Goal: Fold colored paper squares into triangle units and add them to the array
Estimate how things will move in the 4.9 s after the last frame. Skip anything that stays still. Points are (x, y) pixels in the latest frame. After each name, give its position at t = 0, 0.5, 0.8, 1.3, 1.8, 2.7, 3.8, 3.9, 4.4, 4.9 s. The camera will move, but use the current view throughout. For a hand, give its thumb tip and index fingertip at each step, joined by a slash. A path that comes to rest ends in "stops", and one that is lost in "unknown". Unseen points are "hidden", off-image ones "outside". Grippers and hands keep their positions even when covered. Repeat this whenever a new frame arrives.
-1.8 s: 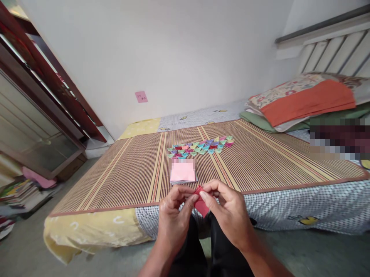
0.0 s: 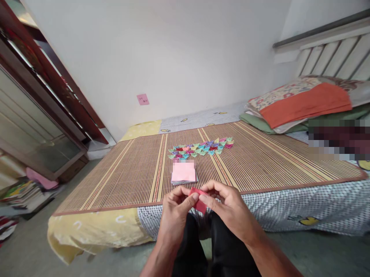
red origami paper: (199, 200) (198, 197) (201, 197) (206, 209) (199, 187) (201, 187) (201, 190) (200, 189) (201, 192) (201, 193)
left hand: (199, 193)/(196, 200) (198, 192)/(196, 198) (199, 192)/(197, 198) (208, 204)/(202, 209) (196, 188)/(194, 195) (203, 192)/(202, 198) (200, 198)/(205, 195) (199, 198)/(204, 195) (197, 195)/(197, 193) (195, 197)/(199, 188)
right hand: (199, 193)/(198, 197) (204, 191)/(204, 200) (207, 190)/(207, 199) (205, 194)/(214, 207) (196, 197)/(193, 196) (206, 191)/(204, 197) (209, 192)/(204, 195) (207, 194)/(204, 196) (208, 193)/(209, 202) (207, 194)/(208, 202)

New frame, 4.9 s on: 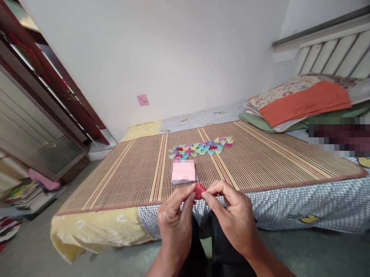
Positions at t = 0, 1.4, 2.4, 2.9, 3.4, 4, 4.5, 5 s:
red origami paper: (199, 191) (202, 199) (198, 202) (200, 193) (198, 193) (204, 204) (201, 197) (196, 192)
left hand: (193, 194)/(198, 186) (200, 197)/(201, 195) (208, 201)/(204, 204) (199, 192)/(197, 196) (198, 191)/(195, 197) (202, 193)/(199, 204) (198, 189)/(196, 201) (193, 187)/(193, 199)
right hand: (205, 191)/(206, 199) (204, 192)/(202, 189) (203, 193)/(203, 202) (199, 196)/(202, 203) (205, 190)/(205, 206) (205, 190)/(215, 205) (201, 194)/(211, 208) (199, 198)/(209, 213)

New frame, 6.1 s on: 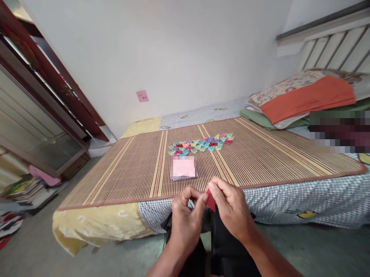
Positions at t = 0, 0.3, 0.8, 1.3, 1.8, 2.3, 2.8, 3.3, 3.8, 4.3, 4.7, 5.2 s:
red origami paper: (210, 200) (208, 194) (196, 186) (203, 191) (203, 193) (207, 195) (207, 196) (201, 191) (202, 194) (202, 193) (202, 196) (198, 194)
left hand: (206, 192)/(205, 205) (203, 191)/(202, 199) (194, 184)/(194, 193) (200, 187)/(201, 191) (198, 187)/(200, 192) (202, 190)/(203, 192) (207, 192)/(210, 193) (209, 195)/(202, 193) (213, 201)/(203, 199) (201, 188)/(203, 188) (204, 192)/(202, 195) (201, 188)/(196, 192)
right hand: (210, 182)/(212, 198) (207, 182)/(213, 199) (202, 193)/(207, 205) (206, 191)/(207, 199) (207, 192)/(206, 196) (206, 194)/(201, 192) (210, 191)/(199, 191) (206, 189)/(204, 193) (208, 187)/(211, 202) (207, 190)/(209, 201) (206, 191)/(203, 194) (205, 193)/(202, 194)

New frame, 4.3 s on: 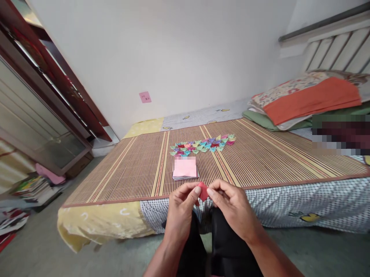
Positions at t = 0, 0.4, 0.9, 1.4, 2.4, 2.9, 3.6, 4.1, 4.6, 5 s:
left hand: (202, 187)/(204, 187) (205, 191)/(203, 194) (201, 186)/(197, 190) (203, 189)/(199, 194) (200, 182)/(195, 190) (206, 188)/(204, 192) (204, 190)/(212, 190) (204, 192)/(209, 191) (205, 190)/(204, 194) (206, 189)/(205, 192)
right hand: (207, 189)/(209, 199) (207, 189)/(204, 193) (205, 191)/(203, 192) (209, 188)/(210, 204) (206, 195)/(205, 202) (207, 192)/(209, 198) (208, 190)/(208, 194) (211, 188)/(210, 196) (206, 192)/(207, 198) (209, 191)/(211, 196)

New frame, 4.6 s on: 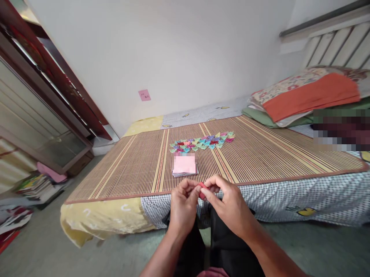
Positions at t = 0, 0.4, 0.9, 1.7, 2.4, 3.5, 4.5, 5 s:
red origami paper: (202, 191) (204, 189) (201, 190) (205, 194) (200, 187) (198, 186) (195, 185) (198, 189)
left hand: (203, 185)/(203, 188) (204, 184)/(203, 187) (200, 181)/(198, 186) (212, 194)/(207, 195) (200, 186)/(203, 182) (196, 185)/(196, 187) (197, 184)/(193, 181) (199, 183)/(198, 192)
right hand: (204, 186)/(205, 192) (207, 185)/(209, 190) (201, 190)/(203, 192) (208, 185)/(212, 197) (207, 187)/(201, 188) (206, 186)/(204, 193) (199, 184)/(203, 194) (202, 189)/(206, 198)

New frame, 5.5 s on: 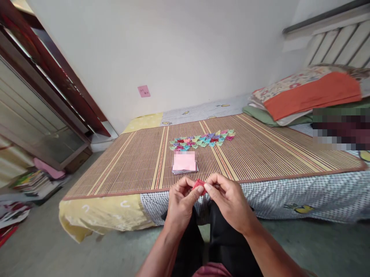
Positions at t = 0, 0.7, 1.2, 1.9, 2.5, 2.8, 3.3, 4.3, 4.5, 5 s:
red origami paper: (199, 185) (201, 181) (204, 192) (200, 185) (199, 182) (200, 182) (201, 182) (198, 188) (201, 193) (205, 203)
left hand: (204, 185)/(199, 191) (202, 182)/(198, 184) (205, 189)/(208, 190) (202, 191)/(198, 186) (201, 186)/(197, 189) (202, 186)/(197, 190) (200, 183)/(196, 180) (203, 188)/(197, 194) (203, 195)/(202, 200) (204, 203)/(201, 212)
right hand: (206, 183)/(208, 192) (205, 183)/(206, 188) (211, 187)/(211, 195) (210, 187)/(204, 190) (205, 184)/(206, 191) (205, 185)/(207, 192) (204, 182)/(207, 183) (207, 189)/(209, 202) (208, 195)/(211, 209) (226, 208)/(229, 222)

